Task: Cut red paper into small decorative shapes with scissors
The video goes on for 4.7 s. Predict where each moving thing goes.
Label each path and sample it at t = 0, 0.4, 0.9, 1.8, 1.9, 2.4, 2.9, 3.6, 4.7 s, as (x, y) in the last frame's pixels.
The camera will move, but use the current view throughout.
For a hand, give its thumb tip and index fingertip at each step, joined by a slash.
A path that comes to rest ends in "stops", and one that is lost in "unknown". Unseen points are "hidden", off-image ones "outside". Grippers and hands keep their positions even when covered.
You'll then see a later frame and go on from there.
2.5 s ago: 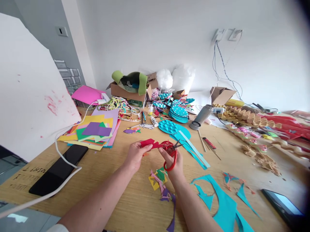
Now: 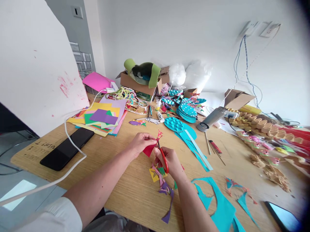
red-handled scissors: (162, 155) (162, 155) (162, 156) (162, 156) (162, 156) (162, 157) (161, 157) (167, 153) (170, 152)
red paper piece: (149, 150) (149, 150) (149, 150) (147, 150) (147, 150) (147, 150) (146, 149) (151, 141) (158, 137)
left hand: (159, 142)/(157, 143) (158, 143)/(158, 143) (158, 142)/(157, 142) (158, 144)/(156, 142) (158, 145)/(156, 143) (158, 144)/(157, 143) (158, 144)/(156, 144) (150, 128)/(158, 139) (162, 146)/(166, 148)
right hand: (152, 150)/(160, 159) (152, 150)/(159, 158) (151, 150)/(159, 159) (151, 150)/(159, 159) (150, 150)/(159, 159) (150, 150)/(159, 159) (150, 151)/(158, 161) (159, 144)/(159, 157) (164, 140)/(160, 153)

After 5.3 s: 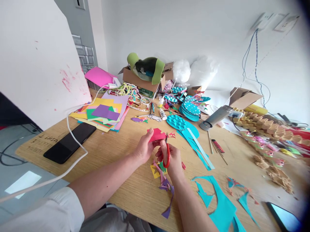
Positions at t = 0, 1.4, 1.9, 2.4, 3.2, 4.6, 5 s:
red paper piece: (156, 135) (151, 134) (151, 134) (151, 134) (152, 130) stops
left hand: (152, 128)/(161, 137) (162, 138)/(157, 140) stops

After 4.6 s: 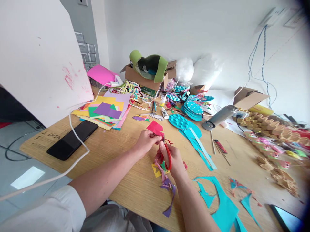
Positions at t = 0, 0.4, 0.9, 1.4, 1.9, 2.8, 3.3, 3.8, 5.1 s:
red paper piece: (155, 128) (156, 128) (156, 128) (157, 129) (159, 128) (164, 130) (164, 130) (167, 132) (170, 136)

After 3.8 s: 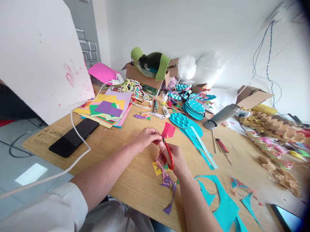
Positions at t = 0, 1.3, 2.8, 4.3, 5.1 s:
red paper piece: (169, 130) (171, 135) (175, 140) (173, 145) (173, 145)

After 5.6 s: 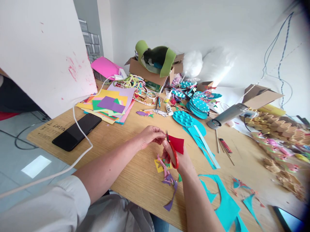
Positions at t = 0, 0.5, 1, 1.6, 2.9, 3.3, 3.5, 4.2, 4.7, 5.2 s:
red-handled scissors: (172, 150) (172, 150) (172, 150) (172, 150) (172, 149) (172, 149) (171, 151) (165, 152) (179, 145) (180, 142)
red paper piece: (176, 144) (177, 144) (178, 143) (178, 142) (180, 143) (180, 143) (179, 144) (159, 121) (162, 124) (164, 128)
left hand: (168, 137)/(165, 138) (168, 137)/(165, 137) (167, 136)/(165, 136) (166, 136)/(164, 136) (150, 136)/(149, 138) (149, 136)/(147, 138) (159, 124)/(158, 123) (160, 124)/(157, 122) (165, 127)/(160, 127) (166, 132)/(167, 130)
right hand: (160, 142)/(162, 155) (160, 142)/(162, 155) (159, 143)/(164, 158) (158, 144)/(164, 157) (160, 142)/(166, 156) (160, 142)/(167, 156) (158, 144)/(166, 157) (154, 150)/(162, 155) (166, 138)/(171, 141) (169, 137)/(175, 138)

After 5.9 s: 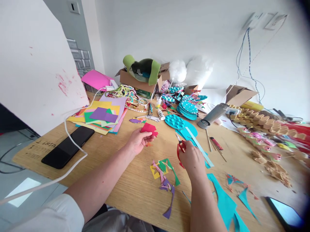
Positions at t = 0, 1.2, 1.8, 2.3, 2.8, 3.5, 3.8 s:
red-handled scissors: (181, 147) (162, 152) stops
red paper piece: (149, 130) (152, 134) stops
left hand: (152, 133)/(152, 130) (156, 135)/(155, 134) (158, 137)/(159, 135) (158, 137)/(159, 135) (159, 138)/(156, 136) stops
right hand: (182, 147)/(181, 146) (154, 146)/(158, 155) (154, 145)/(160, 155) stops

